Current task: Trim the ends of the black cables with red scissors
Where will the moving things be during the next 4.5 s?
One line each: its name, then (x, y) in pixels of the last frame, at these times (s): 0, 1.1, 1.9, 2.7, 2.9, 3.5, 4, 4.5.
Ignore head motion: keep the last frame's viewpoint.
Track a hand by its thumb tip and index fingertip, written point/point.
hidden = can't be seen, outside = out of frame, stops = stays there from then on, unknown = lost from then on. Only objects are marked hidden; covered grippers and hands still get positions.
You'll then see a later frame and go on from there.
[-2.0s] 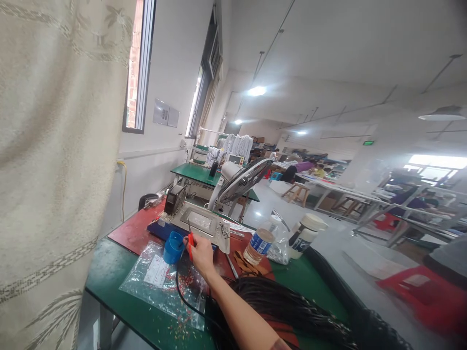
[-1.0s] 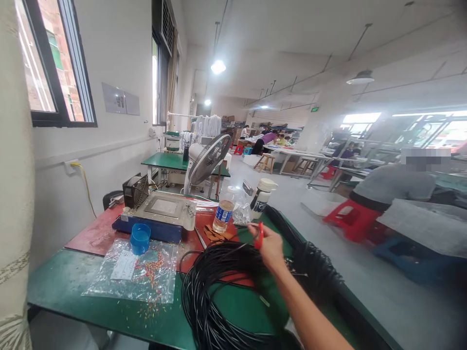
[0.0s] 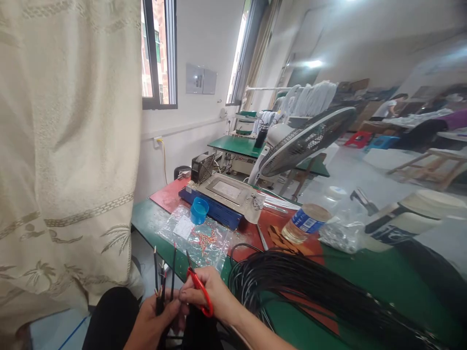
red scissors: (197, 285) (199, 285) (205, 274) stops
handful of black cables: (161, 299) (160, 273) (172, 281) (174, 281) (171, 278) (172, 278) (174, 281) (173, 281)
left hand: (181, 298)/(183, 307) (182, 261)/(177, 261) (189, 274)/(188, 283) (188, 274)/(190, 288) (186, 271)/(189, 281) (187, 272)/(190, 285) (189, 276)/(189, 291) (188, 276)/(191, 289)
right hand: (182, 299)/(184, 298) (185, 285)/(208, 288) (194, 270)/(196, 286) (193, 272)/(195, 288) (192, 279)/(195, 290) (195, 267)/(196, 285) (196, 270)/(199, 289) (196, 268)/(195, 289)

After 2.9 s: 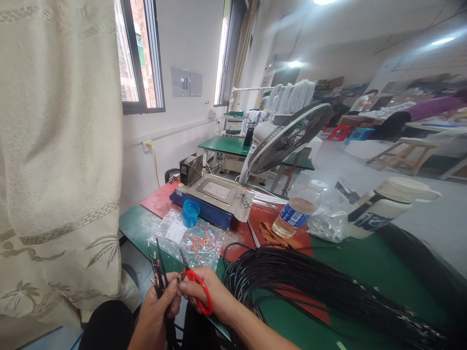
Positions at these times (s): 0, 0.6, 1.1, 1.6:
left hand: (177, 278)/(180, 288) (177, 279)/(182, 292) (180, 283)/(180, 299) (179, 283)/(183, 296)
right hand: (181, 286)/(186, 297) (184, 273)/(187, 291) stops

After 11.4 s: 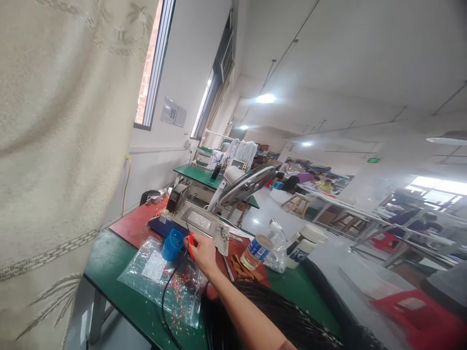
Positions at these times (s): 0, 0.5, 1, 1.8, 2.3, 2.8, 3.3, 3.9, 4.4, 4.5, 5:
red scissors: (191, 239) (244, 260) (280, 331) outside outside (192, 342) outside (196, 330) (202, 312) (201, 316) (205, 317)
handful of black cables: hidden hidden outside outside outside outside (137, 347) (154, 316) (165, 335) (162, 333) (169, 337)
single black cable: (163, 294) (186, 311) hidden hidden hidden hidden hidden hidden hidden hidden hidden
right hand: (187, 240)/(189, 248) (246, 255)/(246, 265) (258, 329)/(254, 320) outside outside outside outside/(193, 349) (184, 330)/(204, 331) (195, 309)/(191, 331) (193, 323)/(190, 334) (198, 316)/(194, 339)

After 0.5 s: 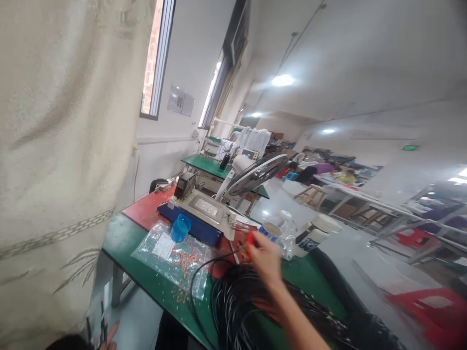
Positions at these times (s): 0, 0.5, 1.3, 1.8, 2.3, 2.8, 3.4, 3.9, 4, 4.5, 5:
red scissors: (250, 241) (281, 303) (186, 329) (193, 314) (198, 306) (198, 313) (202, 297) (208, 284) (206, 286) (210, 287) (209, 291)
handful of black cables: hidden outside (154, 339) (159, 331) (159, 336) (151, 305) (165, 283) (174, 299) (172, 297) (178, 300) (180, 303)
right hand: (252, 237)/(251, 246) (259, 300)/(256, 293) (174, 336)/(174, 342) (179, 325)/(176, 321) (185, 318)/(183, 318) (186, 318)/(199, 313) (191, 297)/(210, 300) (201, 280)/(197, 298) (199, 290)/(196, 300) (204, 285)/(200, 304) (204, 286)/(202, 308)

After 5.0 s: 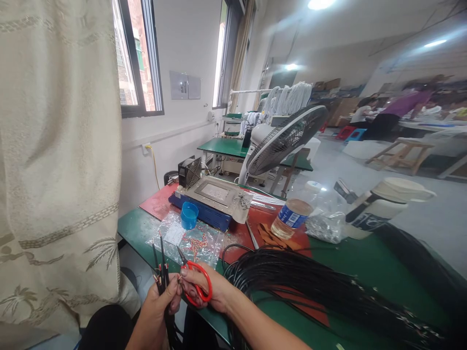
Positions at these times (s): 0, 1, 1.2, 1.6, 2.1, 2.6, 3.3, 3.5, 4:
left hand: (179, 277)/(181, 287) (176, 276)/(179, 279) (174, 275)/(176, 274) (173, 275)/(175, 275) (176, 278)/(178, 281) (176, 281)/(179, 287) (177, 291)/(178, 297) (177, 291)/(177, 296) (173, 285)/(176, 293)
right hand: (183, 270)/(186, 289) (182, 266)/(185, 288) (179, 275)/(184, 288) (180, 275)/(185, 284) (182, 269)/(184, 288) (181, 273)/(183, 289) (182, 285)/(184, 293) stops

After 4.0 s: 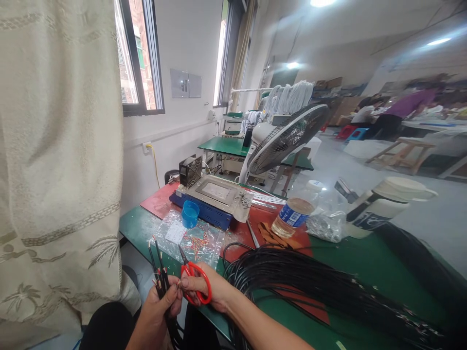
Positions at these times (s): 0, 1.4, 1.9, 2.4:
red scissors: (192, 275) (206, 232) (198, 205) (200, 203)
handful of black cables: (163, 286) (137, 295) hidden hidden
single black cable: hidden (192, 275) (194, 254) (197, 248)
left hand: (175, 282)/(178, 290) (144, 293)/(159, 292) unknown
right hand: (182, 283)/(187, 288) (191, 229)/(193, 227) (191, 204)/(191, 205) (193, 203)/(192, 203)

